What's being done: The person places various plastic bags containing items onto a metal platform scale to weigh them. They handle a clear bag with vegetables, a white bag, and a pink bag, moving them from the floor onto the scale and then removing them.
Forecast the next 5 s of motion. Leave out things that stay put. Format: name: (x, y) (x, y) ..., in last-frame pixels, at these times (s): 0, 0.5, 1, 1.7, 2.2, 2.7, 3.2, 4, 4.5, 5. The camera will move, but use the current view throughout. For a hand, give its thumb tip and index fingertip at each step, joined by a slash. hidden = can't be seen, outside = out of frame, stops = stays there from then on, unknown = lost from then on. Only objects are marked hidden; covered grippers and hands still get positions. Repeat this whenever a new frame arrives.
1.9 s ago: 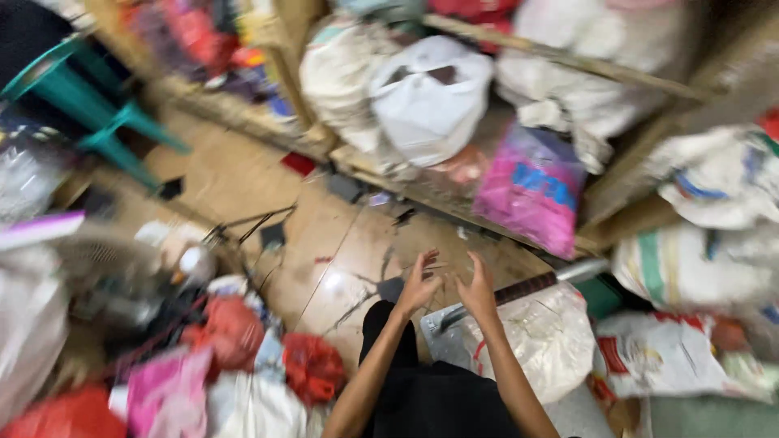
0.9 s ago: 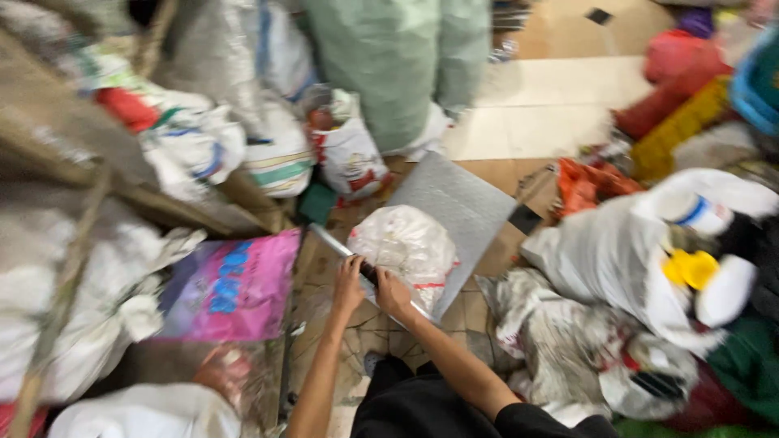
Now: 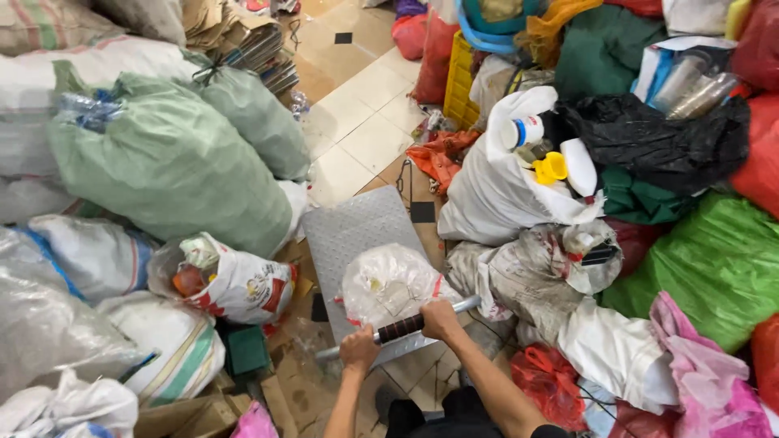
metal platform cart with handle: (374, 268) (355, 244) (356, 200) (324, 152) (313, 140) (321, 137) (323, 98) (336, 63) (335, 41) (330, 31)
left hand: (376, 339)/(368, 335) (348, 302)/(347, 296) (341, 250)/(337, 244) (306, 207)/(304, 204) (300, 201)/(296, 198) (300, 189)/(298, 182) (298, 144)/(297, 141) (310, 108)/(307, 109) (312, 83)/(309, 84) (316, 65)/(314, 66)
right hand: (427, 322)/(428, 319) (424, 285)/(425, 280) (421, 233)/(423, 232) (390, 184)/(390, 183) (379, 185)/(379, 184) (379, 177)/(382, 174) (353, 136)/(359, 134) (359, 92)/(364, 90) (359, 66)/(365, 65) (359, 47)/(365, 46)

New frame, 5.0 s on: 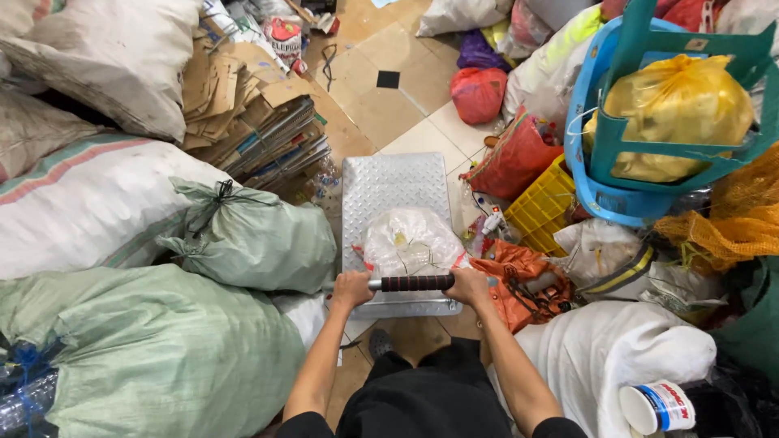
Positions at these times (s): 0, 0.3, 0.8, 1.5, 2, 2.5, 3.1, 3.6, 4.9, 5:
metal platform cart with handle: (399, 234) (397, 222) (396, 238) (422, 357) outside outside outside outside outside outside
left hand: (370, 288)/(366, 284) (370, 288)/(365, 284) (371, 313)/(367, 306) (373, 426)/(372, 419) outside outside outside outside outside outside
right hand: (445, 289)/(452, 283) (442, 288)/(452, 282) (446, 311)/(453, 304) (463, 431)/(468, 422) outside outside outside outside outside outside

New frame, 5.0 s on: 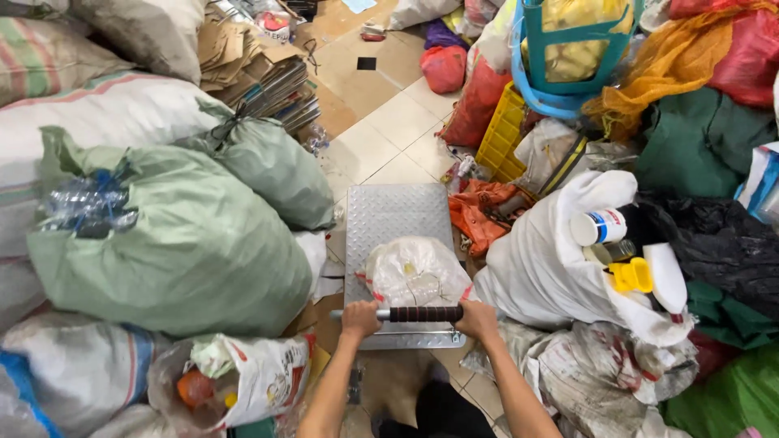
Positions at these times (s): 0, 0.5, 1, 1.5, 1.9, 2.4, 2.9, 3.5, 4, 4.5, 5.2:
metal platform cart with handle: (403, 263) (407, 201) (411, 140) (404, 110) (397, 70) (396, 45) (385, 22) (366, 2) outside stops
left hand: (377, 317)/(374, 311) (374, 220)/(373, 217) (398, 139)/(395, 136) (398, 97)/(395, 96) (385, 56)/(382, 56) (390, 24)/(388, 25) outside outside outside outside outside
right hand: (456, 318)/(462, 311) (443, 214)/(451, 212) (459, 124)/(461, 123) (452, 80)/(454, 79) (435, 41)/(437, 41) (435, 3)/(436, 3) outside outside outside outside outside

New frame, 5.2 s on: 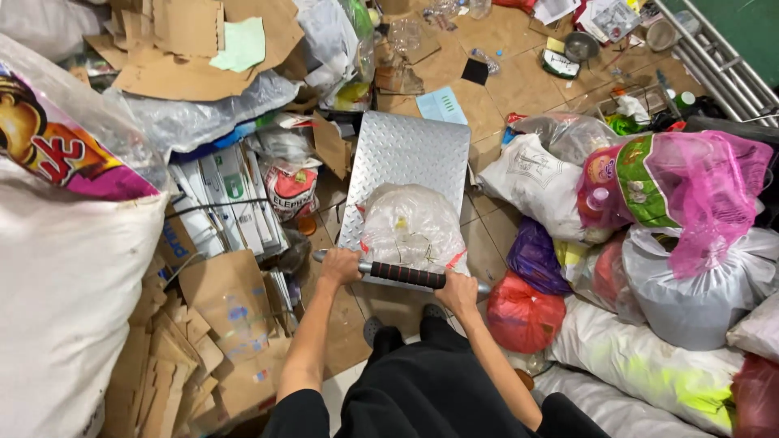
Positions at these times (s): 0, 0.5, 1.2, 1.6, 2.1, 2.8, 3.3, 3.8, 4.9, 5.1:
metal platform cart with handle: (408, 198) (423, 174) (438, 128) (446, 112) (446, 97) stops
translucent white sack with red stripe: (411, 229) (411, 229) (411, 229) (411, 229) (492, 60) (476, 55) (465, 10) outside outside outside
left hand: (358, 269)/(355, 259) (387, 229)/(387, 222) (407, 164)/(405, 158) (443, 136)/(436, 117) (475, 83)/(446, 65) (461, 51)/(439, 57) (425, 17)/(428, 28) outside (230, 36)/(216, 53) (279, 39)/(258, 49)
right hand: (440, 285)/(445, 278) (468, 248)/(475, 237) (479, 178)/(485, 169) (469, 133)/(487, 114) (502, 77)/(510, 62) (505, 52)/(506, 53) outside outside (284, 28)/(277, 7) (324, 38)/(321, 19)

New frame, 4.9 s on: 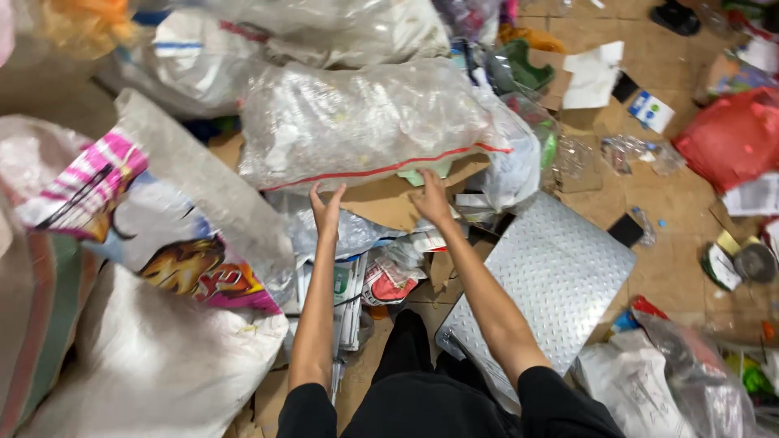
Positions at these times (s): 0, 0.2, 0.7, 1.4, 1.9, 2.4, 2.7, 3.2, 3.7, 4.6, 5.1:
metal platform cart with handle: (538, 298) (538, 298) (530, 318) (509, 330) (489, 350) (490, 324) (495, 314) (488, 305) (508, 294) stops
left hand: (341, 186)/(319, 180) (392, 218)/(366, 203) (488, 361)/(479, 329) outside outside (402, 422)/(409, 406) (411, 412)/(420, 393) (408, 396)/(415, 376) (459, 437)/(463, 422) outside outside
right hand: (409, 195)/(417, 167) (445, 239)/(456, 215) outside outside outside outside outside outside outside outside outside

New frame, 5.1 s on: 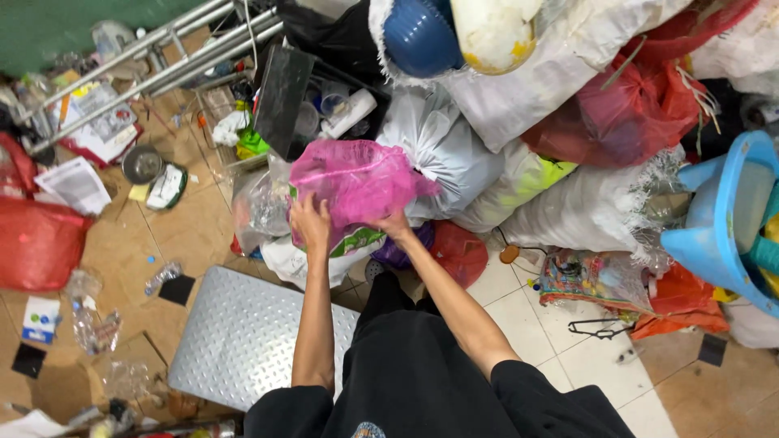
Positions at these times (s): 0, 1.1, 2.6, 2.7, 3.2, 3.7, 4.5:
pink plastic bag with green packaging: (355, 189) (357, 211) (323, 354) (317, 374) outside outside outside
left hand: (325, 203)/(312, 191) (303, 247)/(300, 243) (389, 281)/(368, 257) (385, 282)/(364, 259) (323, 360)/(302, 353) (357, 427)/(338, 428) outside/(395, 424)
right hand: (362, 218)/(381, 188) (355, 232)/(346, 216) (342, 343)/(314, 322) (334, 353)/(313, 329) (306, 388)/(275, 380) (362, 410)/(341, 409) (433, 431)/(411, 404)

